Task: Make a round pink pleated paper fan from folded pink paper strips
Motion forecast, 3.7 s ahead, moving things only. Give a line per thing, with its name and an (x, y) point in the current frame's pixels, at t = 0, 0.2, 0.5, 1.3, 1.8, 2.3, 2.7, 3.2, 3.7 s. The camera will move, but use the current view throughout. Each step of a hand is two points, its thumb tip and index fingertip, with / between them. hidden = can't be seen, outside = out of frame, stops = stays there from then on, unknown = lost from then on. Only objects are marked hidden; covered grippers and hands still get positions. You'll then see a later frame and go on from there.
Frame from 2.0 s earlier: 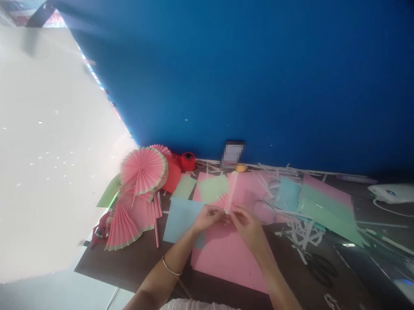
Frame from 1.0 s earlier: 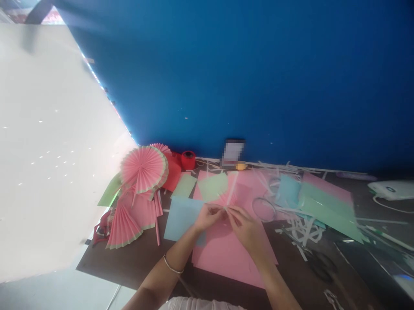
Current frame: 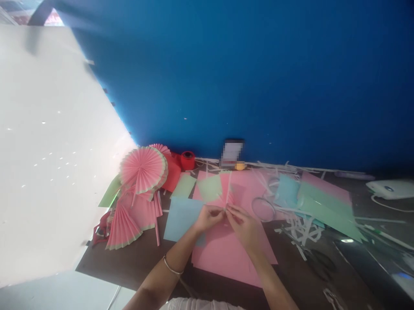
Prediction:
pleated pink paper strip with green edges: (227, 195) (226, 195) (224, 195) (223, 195) (220, 195) (225, 195) (224, 195) (224, 196) (230, 207)
left hand: (227, 212)/(229, 217) (227, 211)/(229, 217) (227, 213)/(229, 218) (226, 211)/(227, 216) (226, 210)/(225, 215) (227, 212)/(227, 216) (227, 212)/(227, 217) (227, 212)/(227, 217) (228, 226)/(224, 227)
right hand: (230, 211)/(225, 208) (229, 211)/(225, 208) (228, 212)/(224, 207) (228, 213)/(224, 207) (228, 215)/(222, 207) (231, 216)/(226, 211) (231, 215)/(225, 211) (231, 216)/(226, 214) (257, 208)/(254, 207)

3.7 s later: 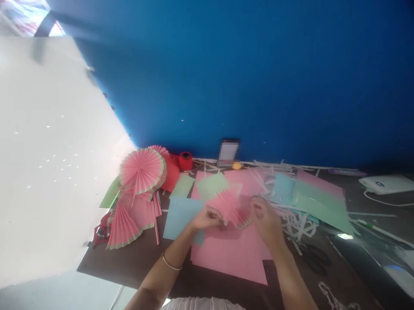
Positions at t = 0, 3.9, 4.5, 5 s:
pleated pink paper strip with green edges: (227, 205) (230, 219) (228, 222) (224, 209)
left hand: (225, 223)/(222, 225) (233, 222)/(230, 221) (235, 222)/(233, 198) (234, 226)/(222, 188)

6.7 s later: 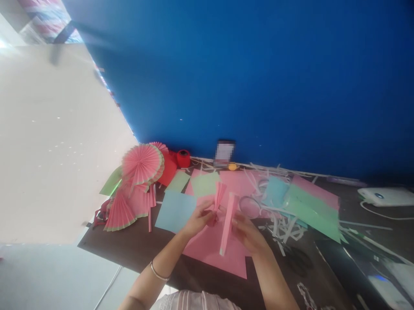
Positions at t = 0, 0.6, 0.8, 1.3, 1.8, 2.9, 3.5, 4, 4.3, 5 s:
pleated pink paper strip with green edges: (217, 203) (211, 201) (210, 199) (204, 194) (215, 197) (214, 204) (214, 214) (203, 212) (202, 208) (205, 213)
pleated pink paper strip with green edges: (228, 222) (230, 216) (231, 216) (230, 216) (227, 211) (228, 205) (224, 197) (232, 213) (229, 217) (227, 217)
left hand: (218, 211)/(222, 204) (211, 204)/(213, 195) (212, 206)/(210, 196) (208, 205)/(206, 200) (217, 211)/(217, 202) (224, 219)/(223, 211) (219, 213)/(223, 219) (209, 210)/(212, 216) (209, 206)/(211, 208) (214, 215)/(214, 209)
right hand: (230, 218)/(222, 209) (231, 212)/(226, 204) (232, 212)/(227, 208) (231, 211)/(228, 208) (229, 208)/(226, 204) (222, 210)/(228, 213) (231, 209)/(229, 208) (231, 205)/(228, 205) (222, 209)/(222, 208) unknown

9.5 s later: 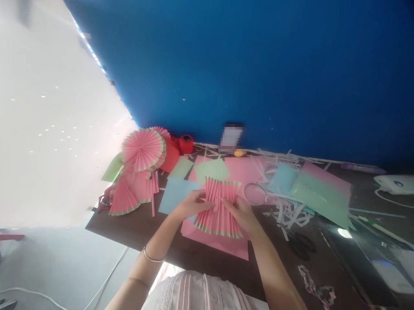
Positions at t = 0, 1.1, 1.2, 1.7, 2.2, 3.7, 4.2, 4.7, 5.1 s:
pleated pink paper strip with green edges: (227, 208) (225, 208) (225, 208) (225, 208) (225, 198) (225, 200) (224, 200) (222, 200) (219, 198)
left hand: (218, 201)/(220, 197) (219, 203)/(222, 200) (219, 203)/(222, 200) (217, 204)/(221, 198) (220, 206)/(219, 205) (224, 209)/(222, 212) (225, 208)/(222, 207) (221, 201)/(220, 203) (216, 197)/(211, 201)
right hand: (219, 199)/(217, 194) (217, 200)/(216, 197) (218, 199)/(216, 198) (220, 198)/(221, 191) (224, 199)/(225, 197) (232, 197)/(229, 195) (229, 202)/(227, 202) (227, 205)/(228, 206) (228, 205)/(227, 204)

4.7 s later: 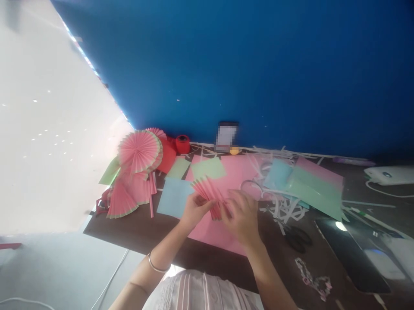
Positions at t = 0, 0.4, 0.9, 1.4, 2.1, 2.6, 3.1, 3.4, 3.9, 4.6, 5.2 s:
pleated pink paper strip with green edges: (208, 196) (205, 196) (209, 212) (213, 214) (211, 214) (211, 214) (214, 214) (215, 212) (212, 211) (213, 194) (215, 194)
pleated pink paper strip with green edges: (219, 197) (216, 196) (212, 203) (215, 203) (213, 202) (213, 203) (216, 202) (217, 201) (215, 200) (217, 187) (219, 192)
left hand: (216, 199)/(217, 200) (212, 195)/(207, 199) (203, 197)/(203, 188) (204, 207)/(206, 207) (194, 205)/(196, 206) (199, 204)/(201, 206) (196, 201)/(196, 204) (201, 209)/(202, 199) (206, 212)/(215, 197) (209, 184)/(206, 172) (216, 189)/(215, 193)
right hand: (223, 202)/(225, 204) (224, 202)/(224, 202) (231, 207)/(226, 210) (224, 210)/(223, 215) (226, 211)/(223, 214) unknown

